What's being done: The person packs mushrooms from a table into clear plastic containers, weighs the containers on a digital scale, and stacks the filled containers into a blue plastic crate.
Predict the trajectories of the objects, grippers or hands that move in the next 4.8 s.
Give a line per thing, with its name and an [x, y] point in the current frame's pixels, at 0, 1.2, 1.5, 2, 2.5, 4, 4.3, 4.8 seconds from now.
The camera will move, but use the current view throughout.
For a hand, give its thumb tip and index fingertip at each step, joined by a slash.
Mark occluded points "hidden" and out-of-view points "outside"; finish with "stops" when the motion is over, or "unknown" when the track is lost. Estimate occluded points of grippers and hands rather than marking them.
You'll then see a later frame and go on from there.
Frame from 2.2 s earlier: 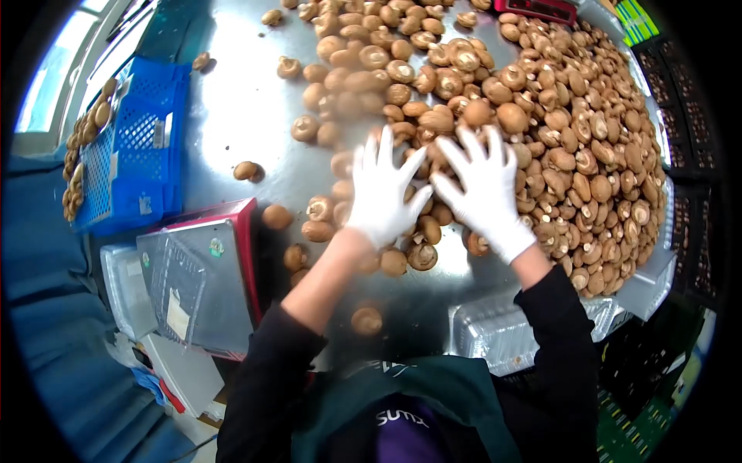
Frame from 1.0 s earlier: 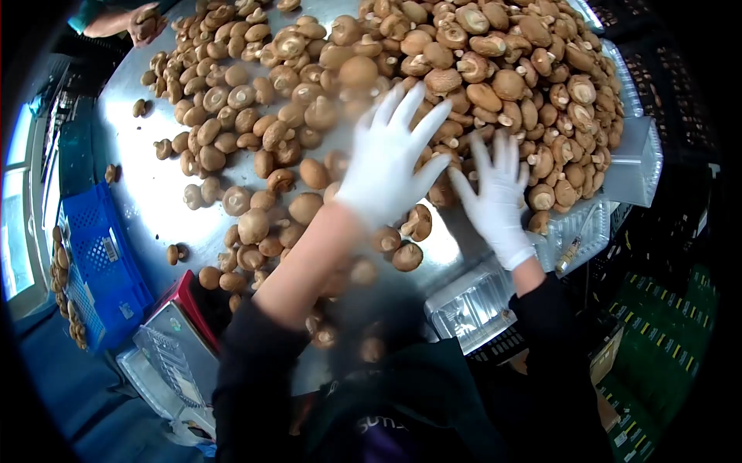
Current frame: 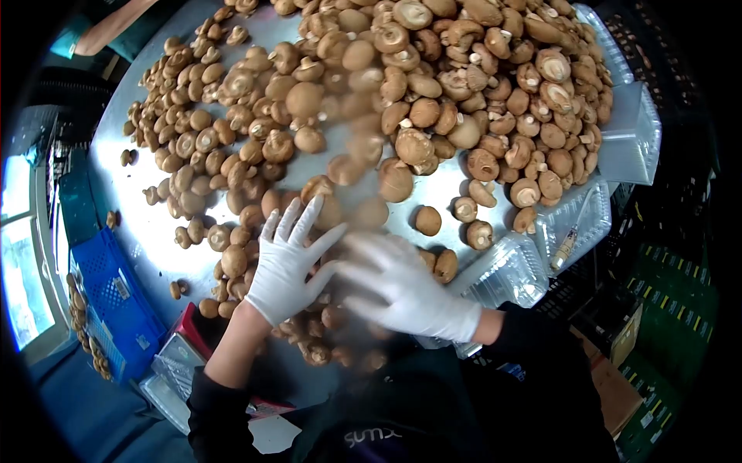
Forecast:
handful of brown mushrooms: hidden [318, 334] [320, 336] [302, 334] [319, 348] [190, 396] stops
left hand: [325, 261]/[340, 227] [339, 378]/[279, 361] [343, 367]/[276, 348] [330, 355]/[261, 326] [332, 366]/[283, 336] [185, 437]/[168, 432] [160, 419]/[151, 408] [162, 408]/[154, 404]
right hand: [359, 291]/[353, 255] [375, 349]/[341, 303] [368, 338]/[323, 300] [337, 340]/[286, 312] [344, 359]/[300, 330] [179, 395]/[144, 384] [159, 388]/[140, 380] [143, 363]/[140, 354]

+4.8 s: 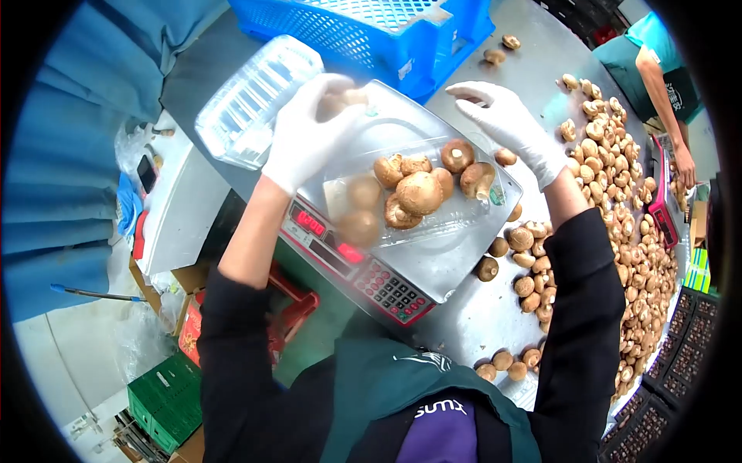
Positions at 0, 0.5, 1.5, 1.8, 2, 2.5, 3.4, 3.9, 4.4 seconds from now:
brown mushroom: [340, 104] [388, 177] [378, 167] [372, 171] [379, 169] [368, 177] [388, 181] [388, 189] [390, 182]
left hand: [358, 116]/[353, 93] [376, 218]/[404, 178] [375, 187]/[371, 150] [359, 202]/[363, 158] [355, 199]/[355, 148] [337, 201]/[338, 184] [367, 203]/[375, 184] [198, 196]/[184, 168] [351, 240]/[343, 209]
right hand: [459, 104]/[453, 92] [529, 105]/[527, 102] [451, 234]/[455, 207] [454, 227]/[454, 205] [402, 206]/[391, 173] [371, 196]/[369, 177] [399, 182]/[381, 148] [591, 189]/[587, 172] [513, 206]/[509, 195]

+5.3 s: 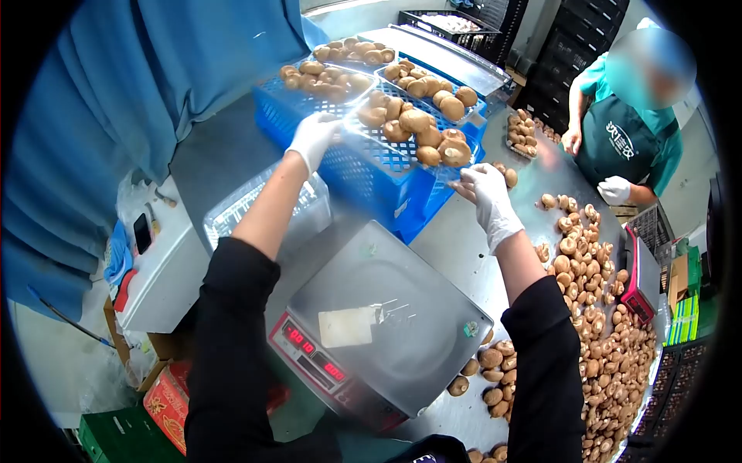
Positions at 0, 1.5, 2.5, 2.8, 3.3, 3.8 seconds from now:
clear plastic container: hidden [389, 325] [403, 333] stops
handful of brown mushrooms: hidden hidden [510, 403] [517, 399] [531, 390] [525, 399]
left hand: [340, 126]/[338, 120] [359, 348]/[363, 346] [511, 422]/[548, 384] [517, 419]/[550, 381] [529, 415]/[556, 374] [524, 424]/[549, 385]
right hand: [460, 171]/[464, 170] [514, 440]/[514, 430] [516, 434]/[550, 402] [530, 429]/[555, 390] [525, 422]/[556, 381] [519, 430]/[552, 391]

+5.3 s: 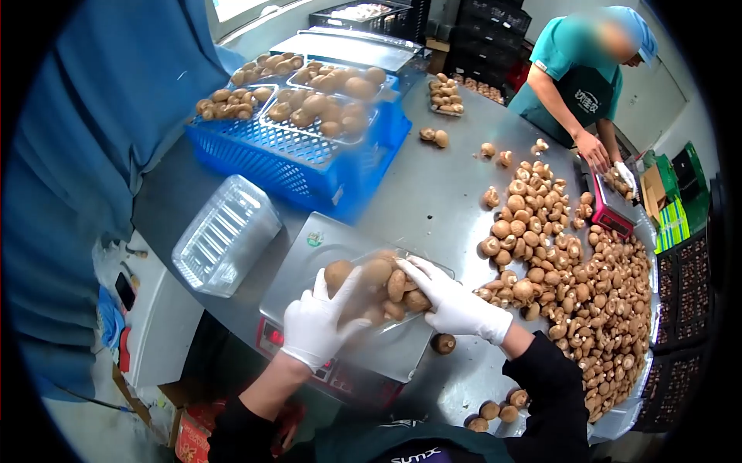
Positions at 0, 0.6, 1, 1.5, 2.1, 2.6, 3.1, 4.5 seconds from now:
clear plastic container: [380, 295] [380, 295] [380, 295] [380, 295] [380, 295] [380, 295] [380, 295] [440, 184]
handful of brown mushrooms: [380, 289] [370, 293] [370, 293] [370, 293] [370, 293] [370, 293] [370, 293] [440, 181]
brown mushroom: hidden [446, 284] [427, 298] [441, 296] [436, 299] [458, 310] [516, 296] hidden
brown mushroom: hidden [316, 227] [301, 228] [283, 229] [262, 230] [328, 292] [337, 296] hidden
left hand: [363, 324]/[355, 269] [314, 298]/[309, 271] [294, 230]/[285, 209] [307, 214]/[300, 208] [269, 248]/[262, 215] [333, 307]/[320, 277] [289, 311]/[273, 280] [399, 184]/[396, 179]
right hand: [432, 307]/[400, 259] [454, 299]/[434, 267] [429, 315]/[431, 279] [440, 316]/[446, 278] [434, 316]/[441, 279] [454, 326]/[465, 293] [491, 320]/[498, 297] [478, 210]/[476, 206]

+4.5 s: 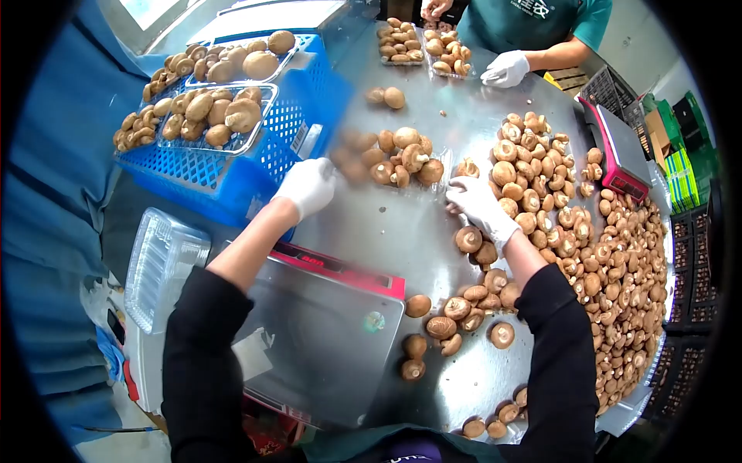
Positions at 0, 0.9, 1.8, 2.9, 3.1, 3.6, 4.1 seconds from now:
clear plastic container: hidden [160, 268] [153, 279] [277, 342] stops
left hand: [329, 177]/[327, 170] [158, 287]/[157, 292] [149, 282]/[149, 284] [465, 353]/[457, 305] [477, 358]/[484, 318] [468, 435]/[491, 414] [472, 425]/[485, 421]
right hand: [449, 192]/[447, 184] [424, 215]/[417, 208] [481, 397]/[475, 390] [489, 307]/[500, 273] [480, 331]/[484, 302] [537, 407]/[543, 388] [511, 421]/[521, 405]

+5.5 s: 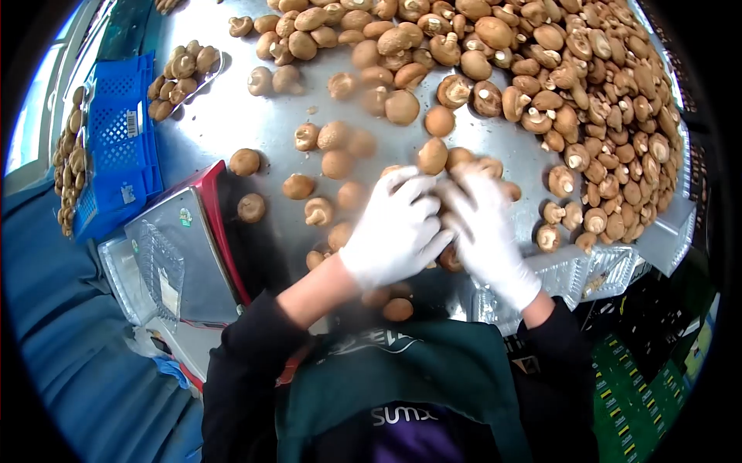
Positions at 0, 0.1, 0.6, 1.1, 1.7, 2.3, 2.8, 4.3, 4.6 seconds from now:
handful of brown mushrooms: hidden hidden hidden hidden [387, 228] [381, 258] [353, 261] [379, 292] [371, 285]
left hand: [440, 231]/[438, 216] [423, 215]/[413, 211] [412, 217]/[407, 178] [418, 123]/[424, 75] [381, 233]/[378, 167] [380, 277]/[384, 245] [350, 299]/[340, 261] [373, 312]/[364, 266] [367, 310]/[360, 262]
right hand: [452, 220]/[448, 188] [430, 236]/[422, 211] [436, 206]/[425, 174] [442, 137]/[441, 109] [398, 213]/[387, 160] [412, 245]/[417, 201] [363, 307]/[353, 270] [393, 311]/[400, 256] [382, 307]/[389, 249]

